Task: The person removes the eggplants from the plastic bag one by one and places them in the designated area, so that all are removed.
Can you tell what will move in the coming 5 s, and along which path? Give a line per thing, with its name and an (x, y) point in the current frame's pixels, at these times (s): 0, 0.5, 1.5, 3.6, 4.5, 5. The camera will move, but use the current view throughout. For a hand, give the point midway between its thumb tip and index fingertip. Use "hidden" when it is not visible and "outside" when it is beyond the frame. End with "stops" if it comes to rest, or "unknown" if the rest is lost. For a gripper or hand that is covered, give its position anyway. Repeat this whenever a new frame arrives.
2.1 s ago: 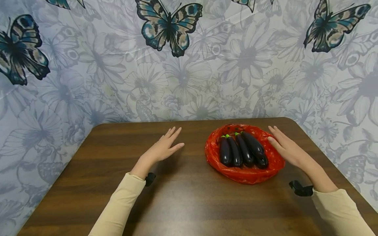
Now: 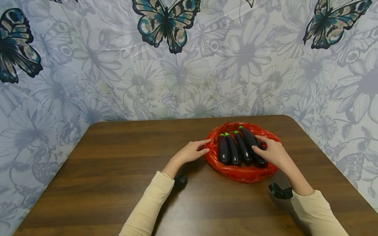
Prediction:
dark purple eggplant: (251, 140) (253, 141) (221, 208) (230, 212) stops
dark purple eggplant: (259, 160) (259, 160) (259, 160) (259, 160) (259, 160) (250, 149)
right hand: (254, 142) (259, 143) (232, 211) (235, 212) (254, 164) (256, 154)

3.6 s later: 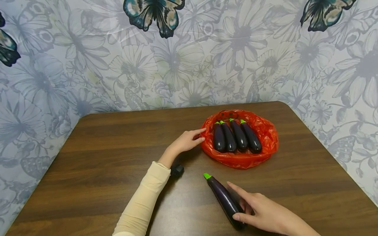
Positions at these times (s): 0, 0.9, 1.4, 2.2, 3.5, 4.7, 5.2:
dark purple eggplant: (252, 138) (252, 138) (248, 137) (247, 136) (246, 153) (236, 188) (235, 189)
right hand: (231, 201) (249, 153) (252, 142) (252, 141) (256, 160) (247, 195) (246, 197)

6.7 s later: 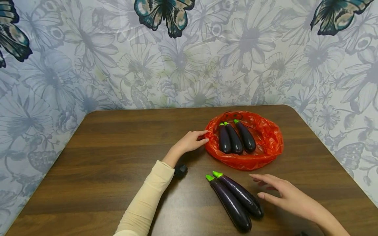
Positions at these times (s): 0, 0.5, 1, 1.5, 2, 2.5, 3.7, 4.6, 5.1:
dark purple eggplant: (246, 136) (246, 136) (245, 136) (243, 134) (241, 129) (249, 122) (249, 179) (246, 184) (247, 185)
right hand: (255, 187) (254, 152) (249, 139) (246, 138) (246, 134) (256, 129) (261, 187) (258, 192) (258, 164)

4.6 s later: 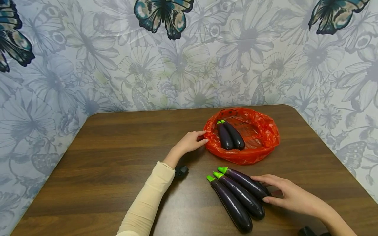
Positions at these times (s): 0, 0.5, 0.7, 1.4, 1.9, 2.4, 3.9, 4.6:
dark purple eggplant: (235, 135) (235, 135) (235, 135) (234, 134) (232, 131) (235, 130) (252, 168) (250, 171)
right hand: (258, 191) (257, 163) (249, 147) (238, 141) (236, 138) (241, 136) (268, 175) (265, 178)

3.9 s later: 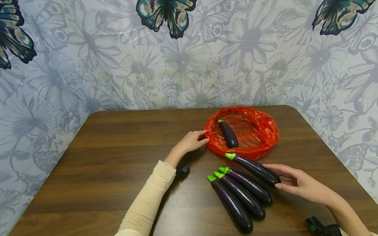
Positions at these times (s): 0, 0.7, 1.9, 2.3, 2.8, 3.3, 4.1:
right hand: (272, 177) (269, 180) (236, 142) (242, 141) (231, 132) (229, 135) (231, 135)

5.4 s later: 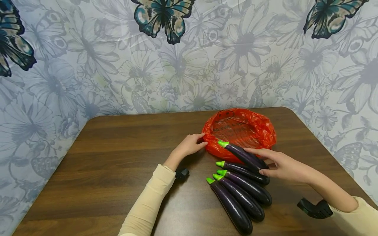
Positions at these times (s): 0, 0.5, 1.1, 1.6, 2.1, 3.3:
dark purple eggplant: (245, 157) (251, 162) (242, 179) (243, 172) (254, 163) (247, 161)
right hand: (252, 162) (260, 165) (252, 184) (252, 180) (263, 167) (258, 162)

